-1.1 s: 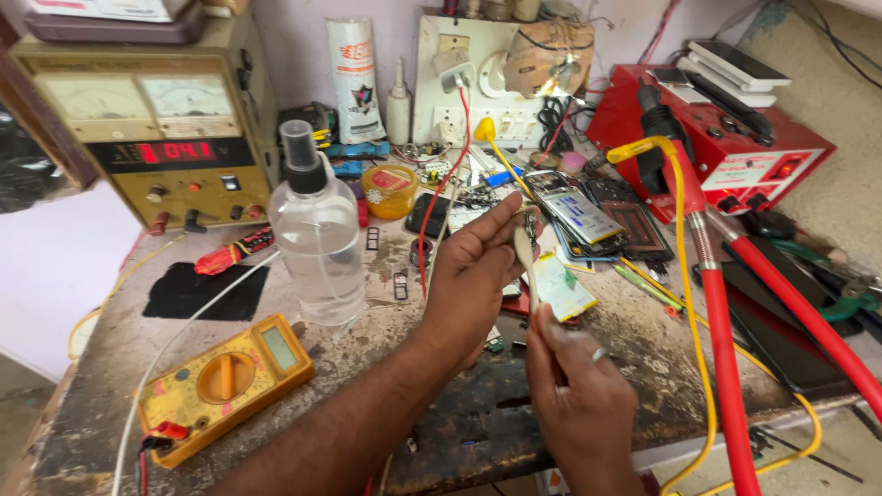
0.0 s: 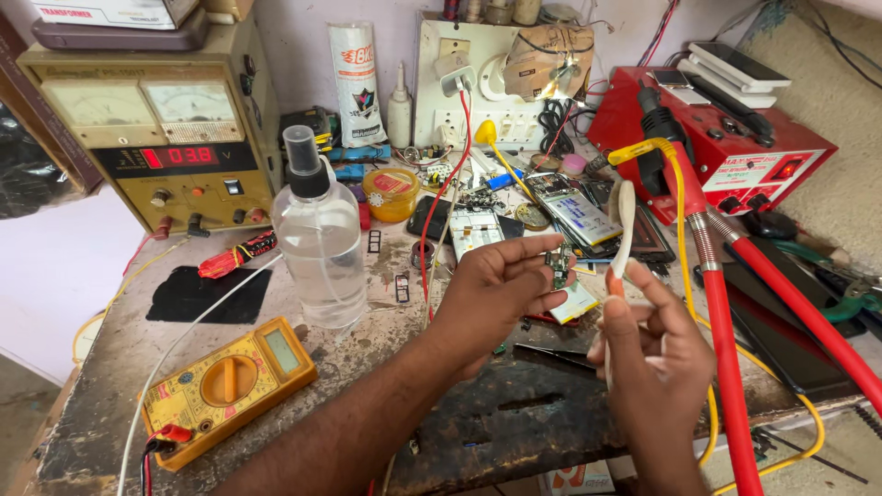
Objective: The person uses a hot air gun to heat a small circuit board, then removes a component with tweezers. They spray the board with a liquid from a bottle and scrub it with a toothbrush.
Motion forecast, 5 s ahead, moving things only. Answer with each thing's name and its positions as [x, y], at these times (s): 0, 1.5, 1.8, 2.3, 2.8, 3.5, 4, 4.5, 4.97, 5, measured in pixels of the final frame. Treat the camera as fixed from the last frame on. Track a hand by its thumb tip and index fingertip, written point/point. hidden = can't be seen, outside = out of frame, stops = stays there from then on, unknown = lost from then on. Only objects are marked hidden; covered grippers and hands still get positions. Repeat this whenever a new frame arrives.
white and orange toothbrush: [613, 282] [622, 285] [611, 280] [630, 321] [595, 372] [596, 322] [599, 330] [613, 337] [668, 270] [670, 268]
small green circuit board: [558, 265] [583, 310] [570, 304] [581, 261] [579, 261] [572, 259] [577, 263] [588, 267] [600, 282] [601, 279]
left hand: [550, 274]/[564, 239] [539, 275]/[538, 256] [585, 333]/[579, 281] [564, 285]/[584, 233] [565, 286]/[584, 230] [561, 275]/[564, 226] [560, 281]/[571, 220] [570, 286]/[582, 220] [580, 297]/[597, 233] [580, 298]/[599, 233]
right hand: [605, 305]/[620, 271] [595, 296]/[619, 265] [587, 293]/[609, 263] [642, 338]/[649, 300] [596, 393]/[605, 359] [602, 344]/[611, 309] [603, 354]/[616, 319] [622, 361]/[627, 325] [633, 289]/[665, 240] [632, 287]/[665, 237]

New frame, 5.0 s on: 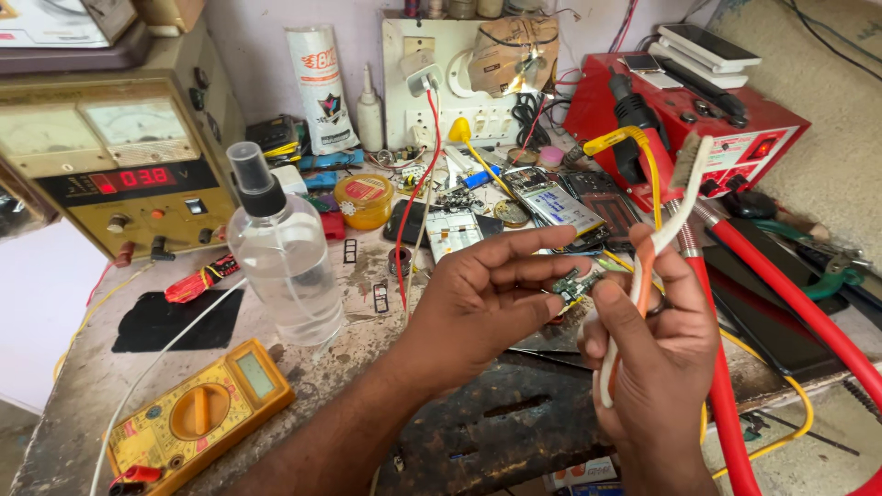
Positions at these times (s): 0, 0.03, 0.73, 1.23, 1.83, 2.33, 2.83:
white and orange toothbrush: [644, 269] [646, 266] [667, 275] [654, 274] stops
left hand: [553, 304]/[568, 234] [553, 305]/[570, 234] [570, 328]/[595, 256] [560, 319]/[583, 255] [559, 315]/[580, 254] [557, 311]/[583, 256] [561, 316]/[589, 260]
right hand: [609, 291]/[640, 237] [607, 288]/[640, 233] [621, 298]/[657, 233] stops

